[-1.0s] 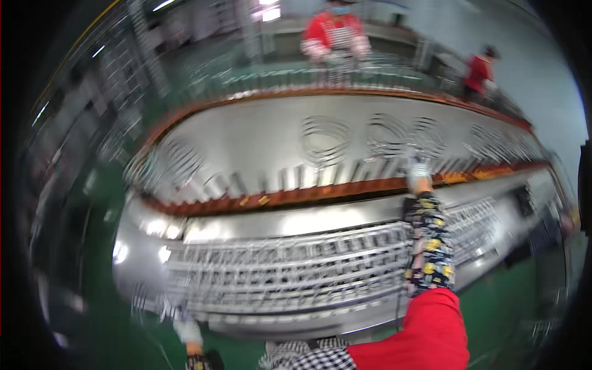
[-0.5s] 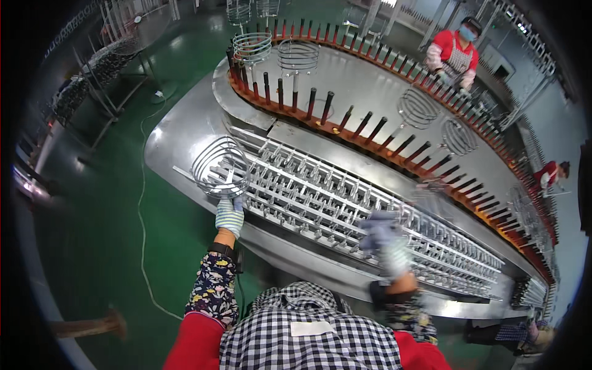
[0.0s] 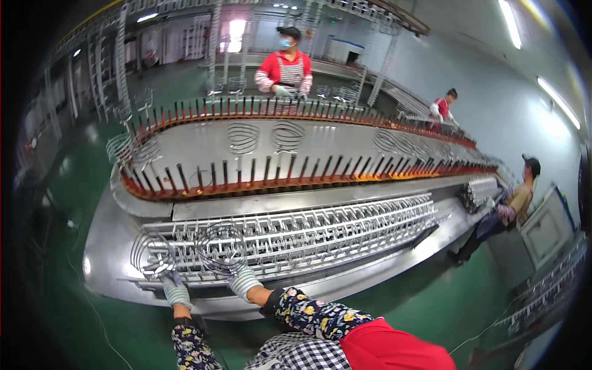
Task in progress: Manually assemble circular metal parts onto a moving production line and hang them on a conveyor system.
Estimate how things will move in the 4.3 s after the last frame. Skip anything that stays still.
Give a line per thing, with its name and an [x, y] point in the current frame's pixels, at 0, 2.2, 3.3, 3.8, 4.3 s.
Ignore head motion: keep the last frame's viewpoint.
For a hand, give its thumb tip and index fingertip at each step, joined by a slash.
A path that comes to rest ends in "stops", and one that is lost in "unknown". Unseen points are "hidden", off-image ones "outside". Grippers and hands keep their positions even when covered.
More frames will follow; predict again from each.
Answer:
chrome wire ring basket: [153, 254] [171, 259] stops
chrome wire ring basket: [222, 248] [274, 248] stops
chrome wire ring basket: hidden [391, 212] [380, 231] [363, 214] [353, 226]
chrome wire ring basket: hidden hidden hidden [431, 144] [412, 139]
left hand: [175, 275]/[168, 271] [382, 256]/[380, 259] [366, 247]/[362, 249] [355, 237]/[349, 242] [354, 243]/[340, 255]
right hand: [226, 272]/[222, 264] [379, 224]/[382, 216] [411, 220]/[412, 215] [409, 197]/[405, 195] [395, 156]/[392, 154]

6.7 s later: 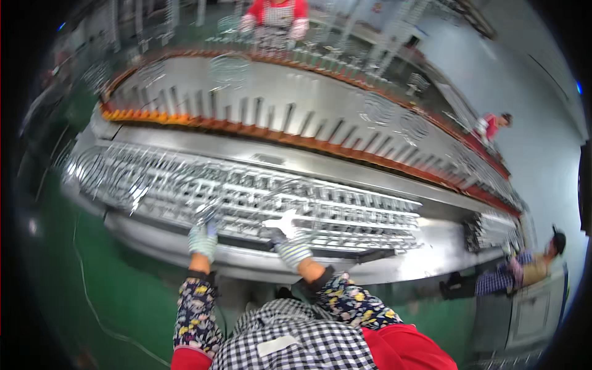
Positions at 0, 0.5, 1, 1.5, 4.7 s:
chrome wire ring basket: [290, 206] [265, 209] [240, 227] [269, 211] hidden
chrome wire ring basket: hidden [458, 148] [440, 145] [448, 202] hidden
left hand: [215, 218]/[210, 214] [262, 253]/[257, 239] [269, 237]/[263, 233] [289, 232]/[279, 224] unknown
right hand: [273, 239]/[272, 229] [291, 265]/[286, 242] [414, 159]/[415, 157] [391, 224]/[379, 225] outside

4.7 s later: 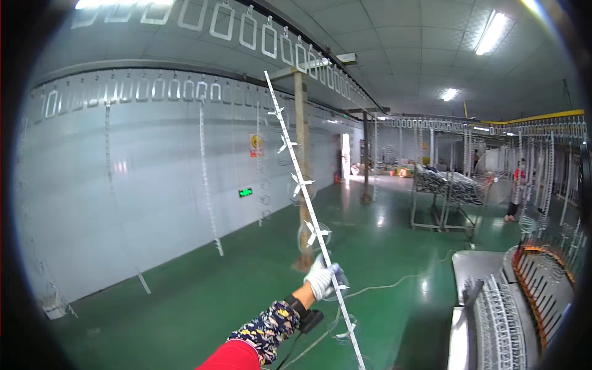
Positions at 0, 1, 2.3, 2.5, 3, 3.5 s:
long white hanging rod with clips: [314, 222] [274, 302] [352, 310] [363, 310] [363, 310] hidden
long white hanging rod with clips: hidden hidden [493, 321] [496, 329] [486, 353] [486, 343]
left hand: [339, 267]/[333, 255] [248, 266]/[249, 259] [486, 269]/[488, 267] [478, 277]/[482, 275] [476, 283]/[480, 282] [472, 291]/[475, 291]
right hand: outside [407, 363]/[409, 361] outside/[500, 367] [513, 355]/[511, 352] outside/[495, 363] outside

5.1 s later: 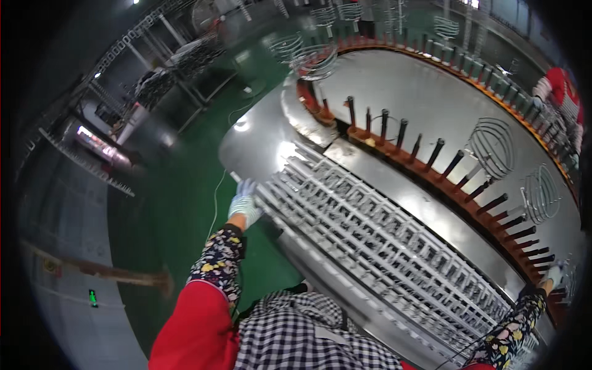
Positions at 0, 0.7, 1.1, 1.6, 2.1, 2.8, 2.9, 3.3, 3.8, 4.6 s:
long white hanging rod with clips: [342, 273] [283, 276] [297, 286] hidden hidden hidden hidden hidden hidden hidden
chrome wire ring basket: [566, 245] [286, 194] [261, 193] [248, 172] stops
chrome wire ring basket: hidden hidden hidden hidden hidden hidden hidden [293, 329] [311, 226] [403, 325]
left hand: [270, 207]/[265, 183] [256, 214]/[256, 187] [252, 211]/[255, 187] [327, 364]/[346, 349] [525, 357]/[542, 330] unknown
right hand: [565, 271]/[564, 267] [264, 207]/[268, 204] [266, 221]/[277, 214] [349, 368]/[353, 366] outside outside outside [505, 350]/[507, 344] [512, 354]/[512, 351] unknown

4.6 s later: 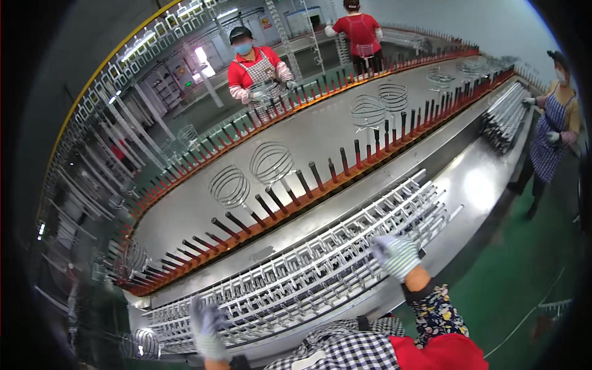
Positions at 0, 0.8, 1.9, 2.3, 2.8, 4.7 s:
chrome wire ring basket: [368, 111] [363, 104] [221, 320] [237, 311] [319, 286] [292, 261]
left hand: [211, 312]/[197, 298] [349, 148]/[340, 149] [280, 324]/[273, 326] [288, 317]/[279, 317] [325, 305]/[315, 305] [288, 302]/[283, 300]
right hand: [373, 251]/[374, 245] [405, 237]/[406, 231] [280, 305]/[279, 304] [298, 293]/[298, 291] [347, 272]/[348, 269] [406, 120]/[403, 119]

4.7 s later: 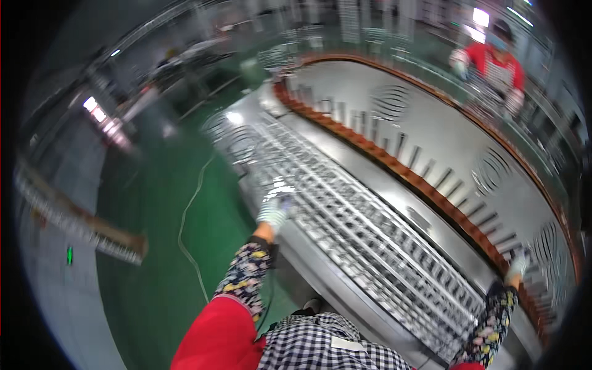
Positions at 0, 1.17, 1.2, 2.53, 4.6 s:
chrome wire ring basket: [270, 173] [282, 205] [278, 204] [294, 211] [294, 211]
chrome wire ring basket: [549, 248] [345, 233] [341, 234] [347, 244] [347, 244]
chrome wire ring basket: hidden hidden hidden [471, 276] [371, 258]
left hand: [273, 203]/[274, 198] [295, 212]/[295, 204] [292, 211]/[292, 204] [309, 333]/[306, 331] [387, 281]/[377, 272]
right hand: [515, 237]/[516, 233] [333, 252]/[339, 243] [330, 257]/[338, 246] [436, 293]/[429, 287] [484, 325]/[484, 315]

